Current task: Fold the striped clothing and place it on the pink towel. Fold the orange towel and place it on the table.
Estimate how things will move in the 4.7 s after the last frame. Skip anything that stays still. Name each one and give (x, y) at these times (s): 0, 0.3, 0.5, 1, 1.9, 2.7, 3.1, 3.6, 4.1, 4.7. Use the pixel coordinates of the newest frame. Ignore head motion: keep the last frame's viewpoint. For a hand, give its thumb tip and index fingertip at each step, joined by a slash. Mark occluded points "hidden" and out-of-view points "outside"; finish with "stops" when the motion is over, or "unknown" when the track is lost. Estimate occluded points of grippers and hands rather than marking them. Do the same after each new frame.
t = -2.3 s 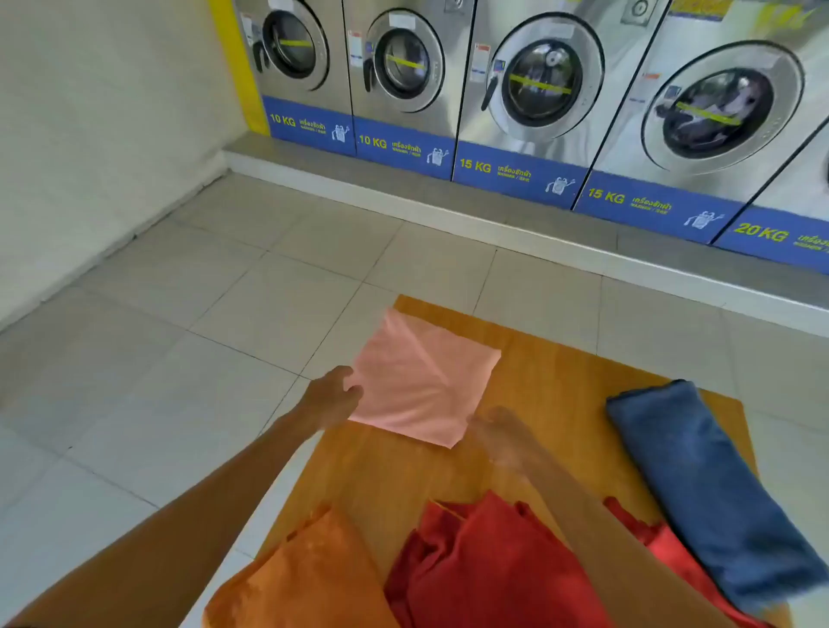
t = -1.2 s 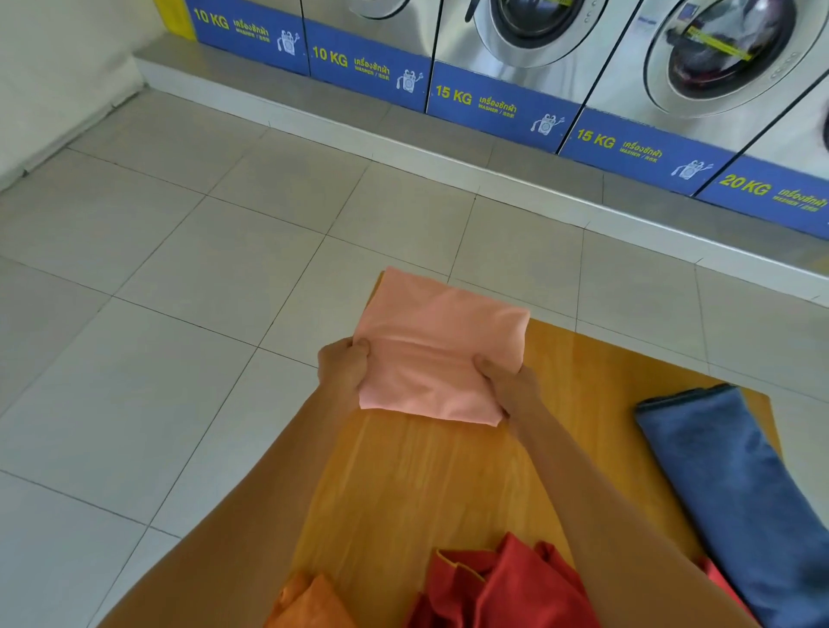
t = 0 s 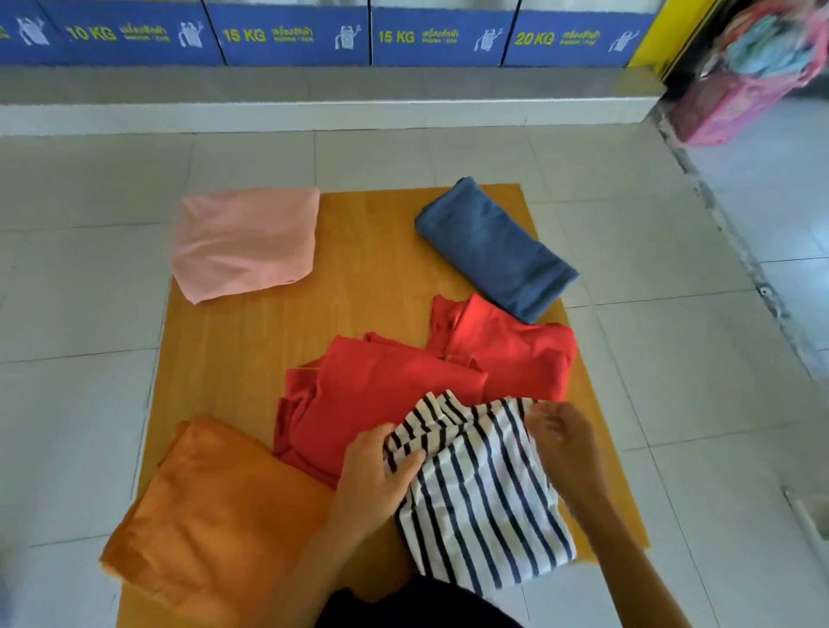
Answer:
black and white striped garment: (479, 492) (483, 501) (489, 507) (431, 453) (247, 339) (239, 334) stops
orange towel: (214, 524) (214, 524) (214, 524) (214, 524) (214, 524) (243, 532) (233, 596) (193, 574) (194, 497) (244, 395)
red garment: (369, 399) (369, 399) (369, 399) (369, 399) (369, 399) (422, 435) (440, 459) (438, 469) stops
left hand: (425, 446)/(400, 429) (476, 472)/(427, 449) (490, 479)/(466, 477) (393, 444)/(374, 423) (174, 331)/(167, 343) (205, 472)/(172, 465) (166, 545)/(164, 544) (137, 511)/(129, 507) (156, 450)/(147, 455) (225, 441)/(187, 406)
right hand: (529, 419)/(531, 418) (510, 478)/(546, 469) (502, 485)/(509, 461) (476, 390)/(458, 391) (281, 310)/(304, 307) (335, 420)/(360, 382) (359, 454)/(379, 411) (239, 576)/(274, 559) (284, 460)/(302, 449) (361, 465)/(353, 462)

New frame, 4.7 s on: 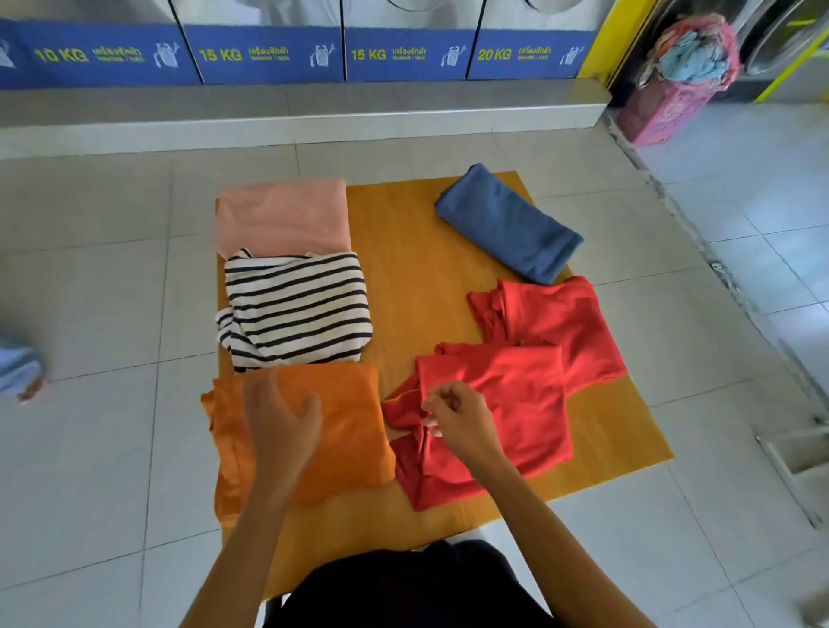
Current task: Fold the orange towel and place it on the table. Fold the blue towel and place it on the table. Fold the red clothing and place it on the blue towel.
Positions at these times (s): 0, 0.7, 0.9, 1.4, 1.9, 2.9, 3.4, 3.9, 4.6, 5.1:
blue towel: (508, 223) (508, 223) (511, 223) (433, 195) (405, 190) stops
red garment: (557, 326) (557, 326) (557, 326) (557, 326) (557, 326) (487, 242) (423, 244) (424, 252) stops
red garment: (492, 417) (492, 417) (492, 417) (492, 417) (492, 417) (492, 417) (492, 417) (450, 381) (476, 422) (462, 335)
left hand: (313, 391)/(272, 365) (448, 256)/(439, 248) (456, 209)/(446, 200) (424, 202)/(403, 174) (396, 214)/(371, 186) (449, 260)/(445, 259) (400, 271)/(384, 268) (433, 367)/(396, 358) (430, 421)/(406, 407) (414, 306)/(421, 315)
right hand: (434, 403)/(427, 401) (539, 270)/(540, 266) (555, 244)/(575, 250) (465, 191)/(480, 181) (447, 189)/(462, 187) (509, 227)/(512, 227) (445, 244)/(460, 250) (463, 294)/(482, 292) (510, 370)/(503, 352) (506, 294)/(497, 273)

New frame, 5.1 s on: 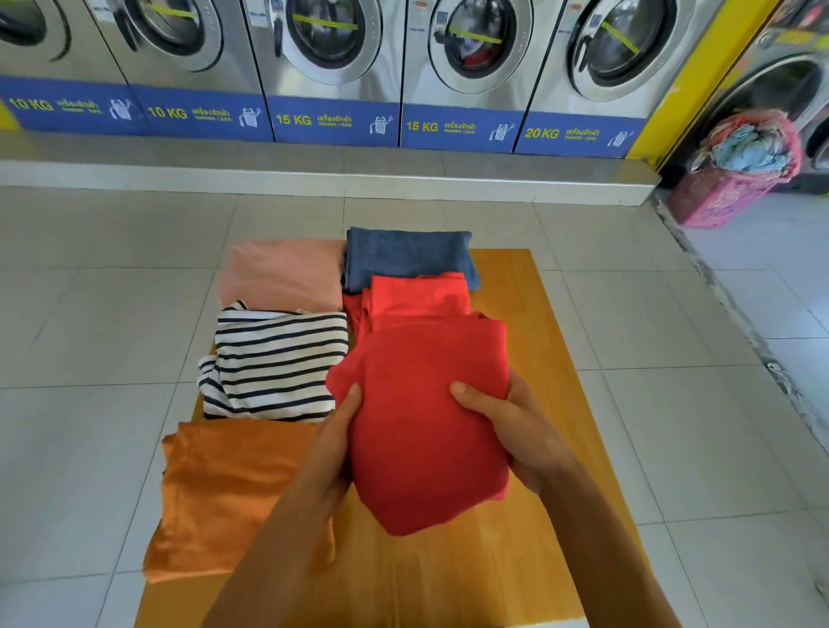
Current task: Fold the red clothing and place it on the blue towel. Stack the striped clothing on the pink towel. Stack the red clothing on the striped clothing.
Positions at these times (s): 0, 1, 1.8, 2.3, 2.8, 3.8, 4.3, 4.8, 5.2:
black and white striped garment: (276, 363) (276, 363) (276, 363) (276, 363) (285, 362) (285, 276) (289, 312) stops
red garment: (412, 298) (412, 298) (412, 298) (412, 298) (412, 298) (412, 298) (412, 298) (381, 311) (271, 203)
red garment: (425, 417) (419, 453) (417, 454) stops
left hand: (366, 385)/(380, 392) (367, 448)/(349, 415) (391, 495)/(383, 450) (308, 435)/(313, 411) (230, 355)/(207, 352) (251, 241)/(246, 256) (254, 269)/(222, 254) (365, 305)/(362, 304) (235, 195)/(242, 210)
right hand: (453, 389)/(454, 363) (467, 435)/(491, 408) (409, 488)/(433, 429) (417, 462)/(430, 428) (324, 360)/(336, 353) (318, 255)/(342, 241) (376, 272)/(386, 265) (399, 300)/(405, 310) (313, 206)/(332, 211)

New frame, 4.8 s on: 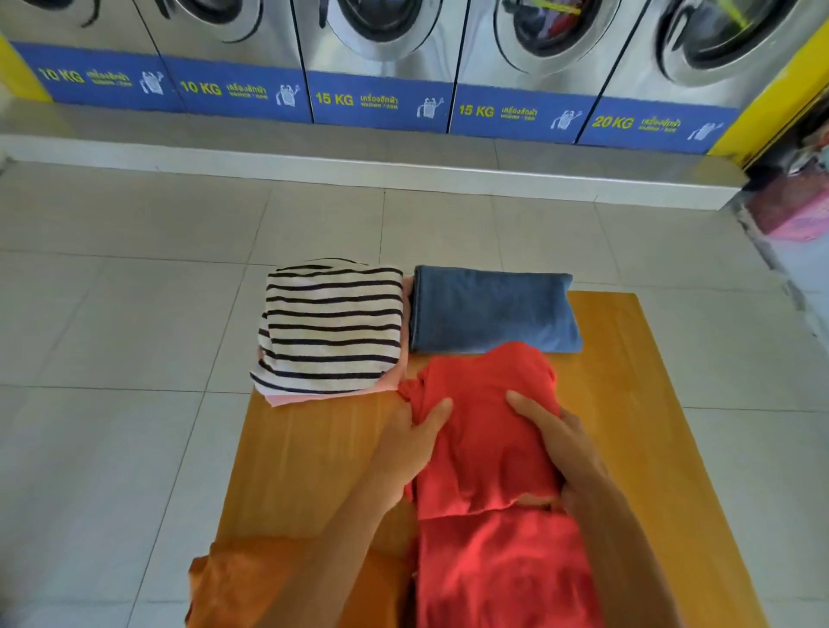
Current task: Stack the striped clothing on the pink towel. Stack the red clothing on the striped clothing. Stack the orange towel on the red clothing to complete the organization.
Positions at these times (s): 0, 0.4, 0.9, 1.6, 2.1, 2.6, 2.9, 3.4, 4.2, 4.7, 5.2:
orange towel: (266, 585) (266, 585) (266, 585) (266, 585) (266, 585) (266, 585) (266, 585) (266, 585) outside (360, 590) (326, 278)
red garment: (483, 427) (347, 290) (332, 315) (293, 390) stops
red garment: (503, 570) (503, 570) (503, 570) (512, 613) (487, 591) (327, 313) (330, 315) (328, 311) (304, 347) stops
left hand: (452, 400)/(443, 389) (287, 253)/(294, 265) (286, 297)/(273, 315) (449, 553)/(430, 557) (446, 533)/(428, 525) (263, 239)/(261, 261) (280, 277)/(270, 281) (230, 317)/(213, 319) (259, 623)/(243, 619) (268, 591)/(272, 561) (228, 212)/(241, 229)
right hand: (503, 402)/(503, 405) (391, 265)/(412, 264) (371, 296)/(400, 293) (582, 541)/(611, 536) (542, 531)/(534, 527) (393, 259)/(395, 264) (379, 277)/(387, 280) (402, 304)/(413, 305) outside (415, 589)/(417, 564) (376, 252)/(383, 245)

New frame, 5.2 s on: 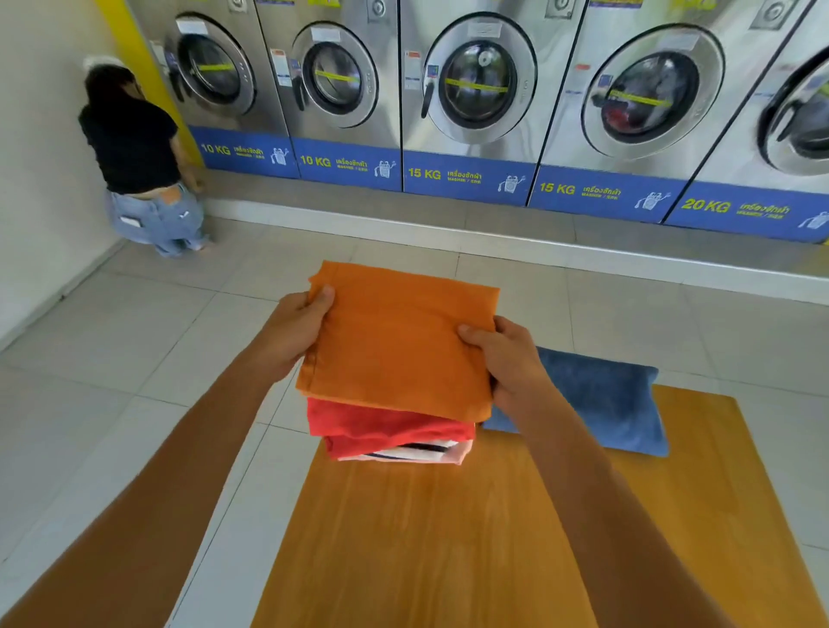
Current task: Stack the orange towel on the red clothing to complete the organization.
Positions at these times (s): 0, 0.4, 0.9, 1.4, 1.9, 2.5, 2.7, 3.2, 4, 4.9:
orange towel: (402, 339) (405, 354) (401, 363) (400, 365) (395, 364) (397, 363) (395, 362) (397, 363) (408, 366) (404, 360)
left hand: (335, 282)/(341, 294) (335, 318)/(332, 310) (315, 344)/(320, 322) (379, 356)/(366, 321) (345, 314)/(338, 327) (345, 316)/(339, 334) (347, 304)/(343, 317) (353, 298)/(349, 291) (390, 343)/(378, 313) (440, 340)/(439, 309)
right hand: (457, 328)/(463, 321) (455, 334)/(458, 333) (466, 340)/(477, 334) (421, 346)/(435, 316) (432, 336)/(445, 307) (392, 349)/(407, 315) (390, 351)/(408, 318) (387, 354)/(410, 322) (473, 356)/(482, 331) (465, 393)/(470, 419)

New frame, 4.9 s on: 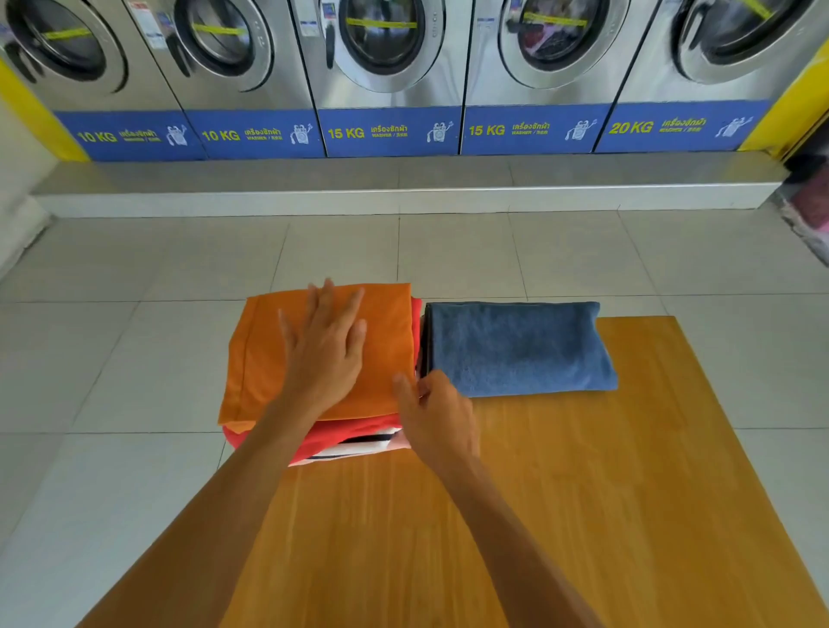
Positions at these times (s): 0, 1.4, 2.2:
left hand: (362, 320)/(358, 284) (291, 367)/(270, 329) (238, 378)/(259, 387)
right hand: (400, 372)/(412, 399) (352, 359)/(360, 319) (545, 336)/(590, 316)

